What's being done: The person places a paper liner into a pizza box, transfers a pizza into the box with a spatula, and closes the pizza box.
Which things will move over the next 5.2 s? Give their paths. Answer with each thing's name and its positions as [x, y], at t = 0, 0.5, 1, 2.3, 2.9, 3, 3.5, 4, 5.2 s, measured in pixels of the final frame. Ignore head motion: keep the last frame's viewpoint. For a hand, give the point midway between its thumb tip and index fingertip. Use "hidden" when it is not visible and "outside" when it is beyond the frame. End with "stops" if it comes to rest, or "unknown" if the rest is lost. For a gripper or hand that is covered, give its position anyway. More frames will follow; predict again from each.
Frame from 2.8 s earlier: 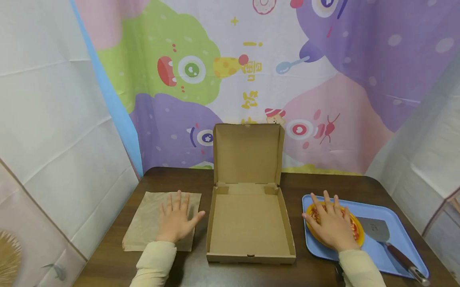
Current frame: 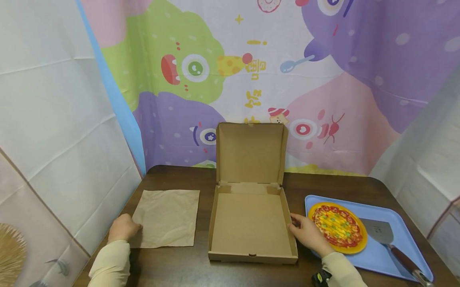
brown paper liner: [165, 218] [170, 216] [174, 205] [222, 197] [242, 209] [243, 212] [250, 218] [253, 222] [252, 224]
left hand: [140, 223] [140, 214] [142, 203] [187, 197] [207, 205] [209, 206] [216, 209] [219, 214] [218, 218]

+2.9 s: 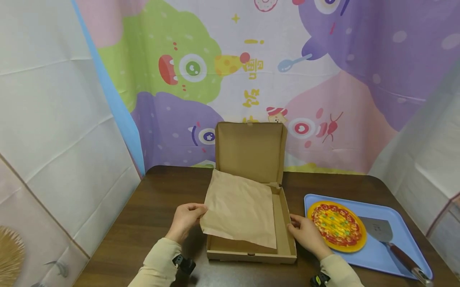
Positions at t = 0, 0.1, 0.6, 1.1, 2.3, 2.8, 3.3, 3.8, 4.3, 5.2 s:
brown paper liner: [241, 209] [242, 211] [249, 218] [252, 222] stops
left hand: [206, 205] [208, 206] [215, 209] [219, 214] [218, 218] [222, 213] [241, 204] [271, 206] [305, 220] [319, 230]
right hand: [283, 216] [283, 216] [283, 217] [283, 217] [282, 218] [282, 217] [284, 215] [320, 205] [365, 218] [383, 247]

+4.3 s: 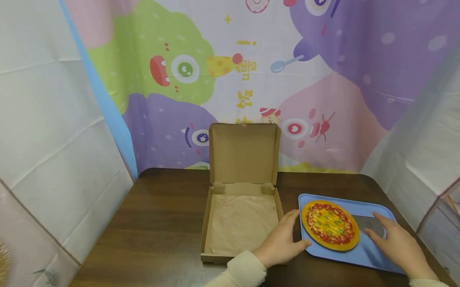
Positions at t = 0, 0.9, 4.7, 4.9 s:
metal spatula with wooden handle: [374, 233] [381, 240] hidden [370, 243]
left hand: [300, 219] [313, 230] [299, 233] [299, 233]
right hand: [358, 216] [376, 244] unknown

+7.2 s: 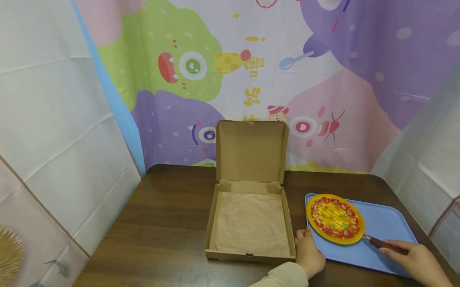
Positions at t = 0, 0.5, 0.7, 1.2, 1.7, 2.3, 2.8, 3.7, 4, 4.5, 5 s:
toy pizza with yellow crust: [336, 218] [335, 218] [336, 217] [340, 212] [338, 205] [328, 199] [315, 194] [283, 198] [276, 201] [268, 206] [262, 211]
metal spatula with wooden handle: [365, 237] [365, 237] [366, 236] [371, 231] [370, 225] [359, 217] [346, 211] [313, 210] [306, 212] [298, 215] [291, 218]
left hand: [306, 234] [305, 234] [305, 234] [306, 235] [307, 229] [291, 212] [247, 201] [210, 210] [209, 213] stops
right hand: [372, 240] [372, 240] [372, 241] [379, 235] [378, 229] [367, 221] [352, 215] [319, 211] [312, 213] [304, 215] [297, 217]

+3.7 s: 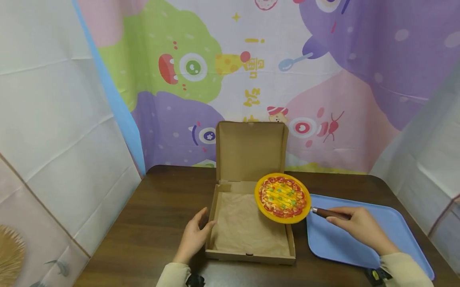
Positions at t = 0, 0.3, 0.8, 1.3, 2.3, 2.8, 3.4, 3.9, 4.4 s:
toy pizza with yellow crust: [282, 198] [276, 201] [268, 206] [263, 211] [250, 222] stops
metal spatula with wooden handle: [313, 210] [306, 212] [298, 215] [291, 218] [279, 224] stops
right hand: [319, 211] [312, 213] [304, 215] [297, 217] [286, 222] stops

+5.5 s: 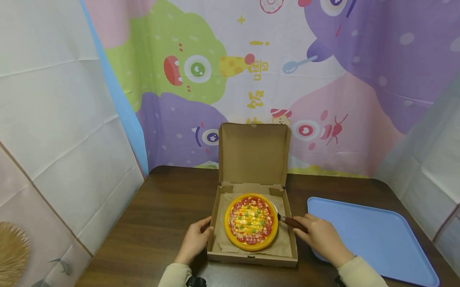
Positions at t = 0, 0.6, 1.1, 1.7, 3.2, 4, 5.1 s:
metal spatula with wooden handle: [281, 218] [283, 214] [285, 211] [287, 208] [330, 207] [381, 233] hidden
right hand: [287, 221] [289, 216] [290, 215] [293, 213] [338, 215] [393, 239] unknown

